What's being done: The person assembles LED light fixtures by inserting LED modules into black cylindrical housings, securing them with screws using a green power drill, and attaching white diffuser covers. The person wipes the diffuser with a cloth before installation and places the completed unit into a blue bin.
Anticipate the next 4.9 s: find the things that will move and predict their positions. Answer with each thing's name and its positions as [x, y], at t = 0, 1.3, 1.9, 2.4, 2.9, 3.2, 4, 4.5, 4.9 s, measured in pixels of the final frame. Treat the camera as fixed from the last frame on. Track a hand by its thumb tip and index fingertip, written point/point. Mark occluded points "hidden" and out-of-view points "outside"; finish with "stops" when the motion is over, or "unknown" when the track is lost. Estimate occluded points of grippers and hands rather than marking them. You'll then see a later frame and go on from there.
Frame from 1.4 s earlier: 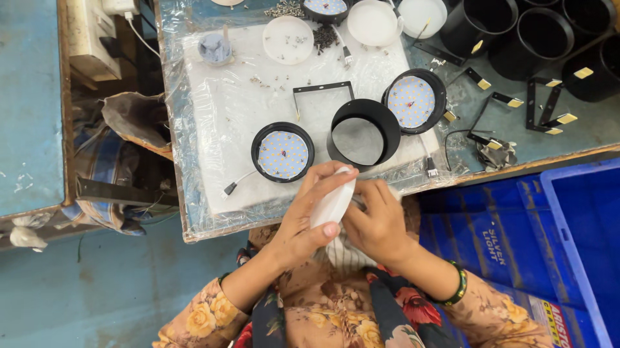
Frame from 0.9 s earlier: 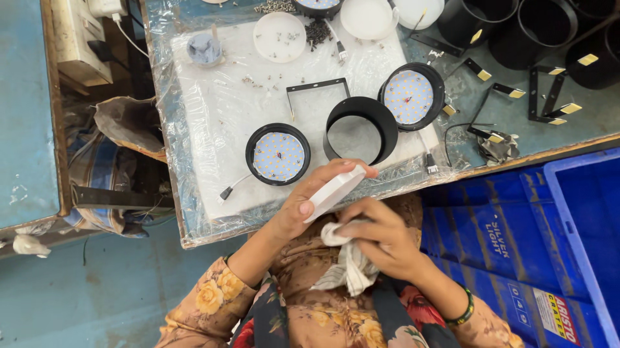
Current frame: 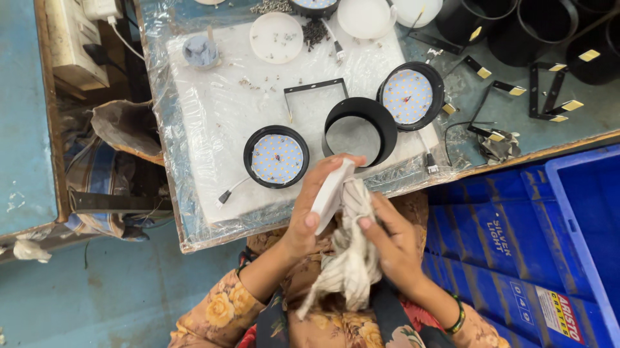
white round diffuser cover: [332, 194] [341, 185] [335, 184] [286, 189] [292, 190] [298, 190] [294, 187] [290, 191] [282, 158]
striped white cloth: [349, 251] [420, 184] [404, 246] [484, 38] [480, 36] stops
left hand: [316, 219]/[345, 165] [341, 196]/[352, 154] [324, 210]/[345, 157] [270, 204]/[292, 150] [264, 176]/[306, 152] [282, 194]/[305, 153] [272, 209]/[268, 179] [278, 223]/[255, 178] [281, 189]/[251, 151]
right hand: [361, 229]/[352, 204] [365, 188]/[356, 174] [431, 222]/[426, 199] outside [306, 228]/[315, 163] [292, 233]/[305, 161] [322, 192]/[308, 155] [305, 220]/[310, 163] [302, 184]/[299, 134]

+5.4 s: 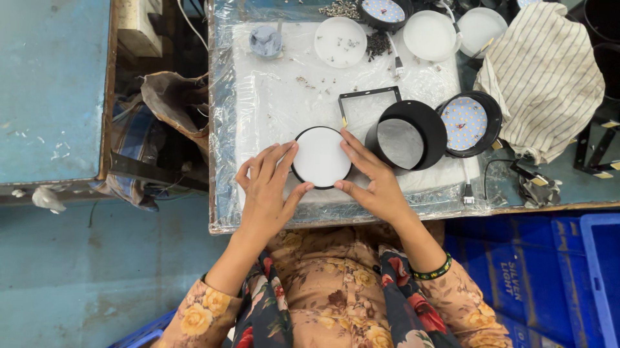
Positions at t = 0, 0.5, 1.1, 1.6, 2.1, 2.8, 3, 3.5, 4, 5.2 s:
round black LED module with wire: [322, 158] [322, 158] [322, 158] [322, 158] [322, 158] [331, 184] [329, 186] [336, 186] [332, 177] [334, 177]
left hand: [311, 185]/[293, 147] [313, 187]/[294, 149] [309, 175]/[298, 156] [315, 164]/[305, 129] [317, 163]/[298, 127] [314, 198]/[314, 181] [310, 199]/[316, 179] [340, 203]/[336, 177] [337, 192]/[330, 168] [341, 195]/[335, 170]
right hand: [335, 187]/[339, 142] [336, 186]/[339, 144] [340, 168]/[334, 144] [323, 177]/[317, 139] [324, 170]/[325, 133] [342, 194]/[342, 168] [343, 190]/[341, 172] [343, 187]/[339, 165] [348, 97]/[347, 89] [323, 92]/[321, 89]

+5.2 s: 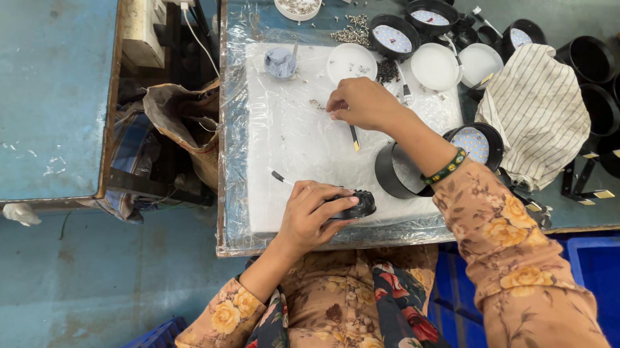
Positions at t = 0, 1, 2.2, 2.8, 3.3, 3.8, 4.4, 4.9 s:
round black LED module with wire: [349, 205] [344, 205] [343, 204] [355, 205] [350, 199] [349, 196] [344, 194] [343, 194]
green power screwdriver: hidden hidden hidden outside outside [550, 61] [515, 158] [507, 157]
left hand: [354, 223]/[352, 200] [355, 217]/[345, 193] [356, 216]/[347, 196] [362, 215]/[347, 197] [353, 212]/[348, 194] [355, 208]/[349, 193] stops
right hand: [335, 117]/[332, 113] [371, 208]/[368, 205] [363, 212]/[373, 201] [478, 19]/outside outside outside/[559, 111] outside/[475, 170] outside/[470, 176]

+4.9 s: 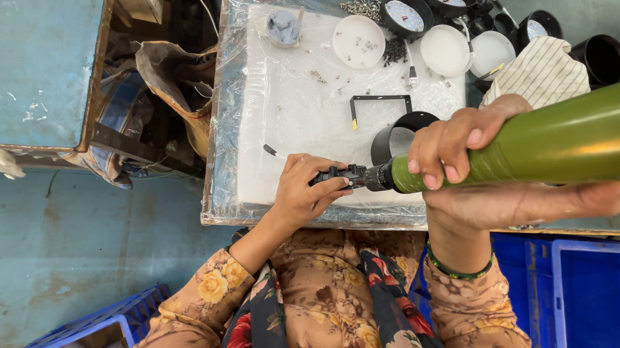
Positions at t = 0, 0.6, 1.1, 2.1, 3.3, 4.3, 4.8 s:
white round diffuser cover: hidden hidden hidden [338, 187] [322, 184] [330, 172] [332, 171]
round black LED module with wire: [337, 177] [341, 179] [338, 175] [335, 177] [323, 175] [330, 163] [333, 163]
green power screwdriver: [518, 147] [512, 150] [503, 142] [514, 42] hidden outside outside
left hand: [349, 192]/[345, 182] [351, 192]/[337, 174] [352, 187]/[341, 172] [336, 190]/[333, 158] [323, 192]/[320, 163] [339, 172]/[335, 151] [342, 176]/[339, 153]
right hand: outside/[475, 165] outside/[463, 159] outside/[442, 153] outside/[529, 43] [334, 185]/[341, 160] [372, 66]/[370, 57] [369, 44]/[368, 41]

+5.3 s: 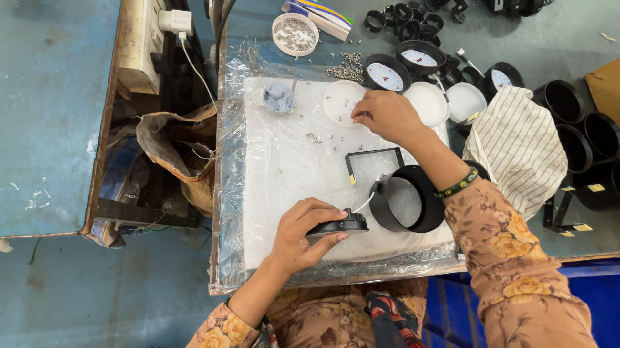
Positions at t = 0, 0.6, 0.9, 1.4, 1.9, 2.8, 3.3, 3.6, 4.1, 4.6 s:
round black LED module with wire: [337, 224] [338, 226] [338, 226] [340, 226] [340, 229] [340, 241] stops
left hand: [347, 237]/[342, 215] [347, 238]/[342, 215] [347, 239]/[343, 217] [347, 239]/[344, 217] [350, 240]/[345, 218] [357, 260]/[351, 228] [356, 255]/[351, 232] stops
right hand: [356, 120]/[356, 117] [355, 105]/[357, 103] [357, 110]/[357, 106] [359, 108]/[362, 106] [361, 107]/[360, 103] [366, 243]/[373, 242] [365, 250]/[374, 252] [365, 254]/[369, 255] [367, 258]/[368, 262] [369, 253]/[370, 254]

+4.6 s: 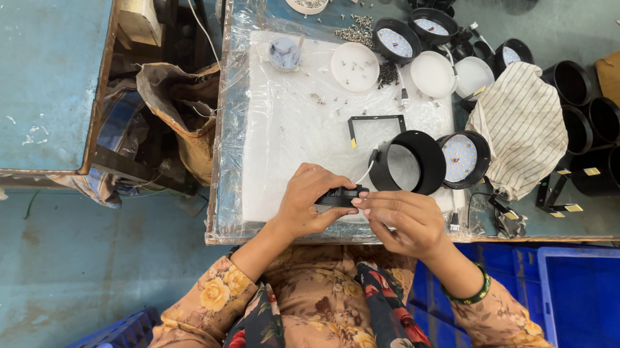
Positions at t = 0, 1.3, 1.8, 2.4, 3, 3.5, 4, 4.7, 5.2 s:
round black LED module with wire: [340, 197] [349, 206] [348, 198] [344, 196] [343, 197] [342, 195] [342, 196] [336, 231] [365, 231]
green power screwdriver: hidden [463, 22] [533, 136] [514, 161] [507, 172] [501, 165] [499, 150] [549, 76] hidden
left hand: [354, 211]/[350, 185] [352, 220]/[344, 202] [355, 214]/[350, 199] [355, 213]/[350, 196] [357, 213]/[349, 194] [357, 211]/[348, 194] [356, 213]/[347, 195] [325, 254]/[338, 248] [350, 251]/[367, 255]
right hand: [369, 210]/[370, 209] outside outside/[489, 159] outside/[471, 170] outside/[462, 171] [607, 210]/[456, 167] [567, 185]/[436, 160] [571, 98]/[551, 85] [412, 248]/[414, 217]

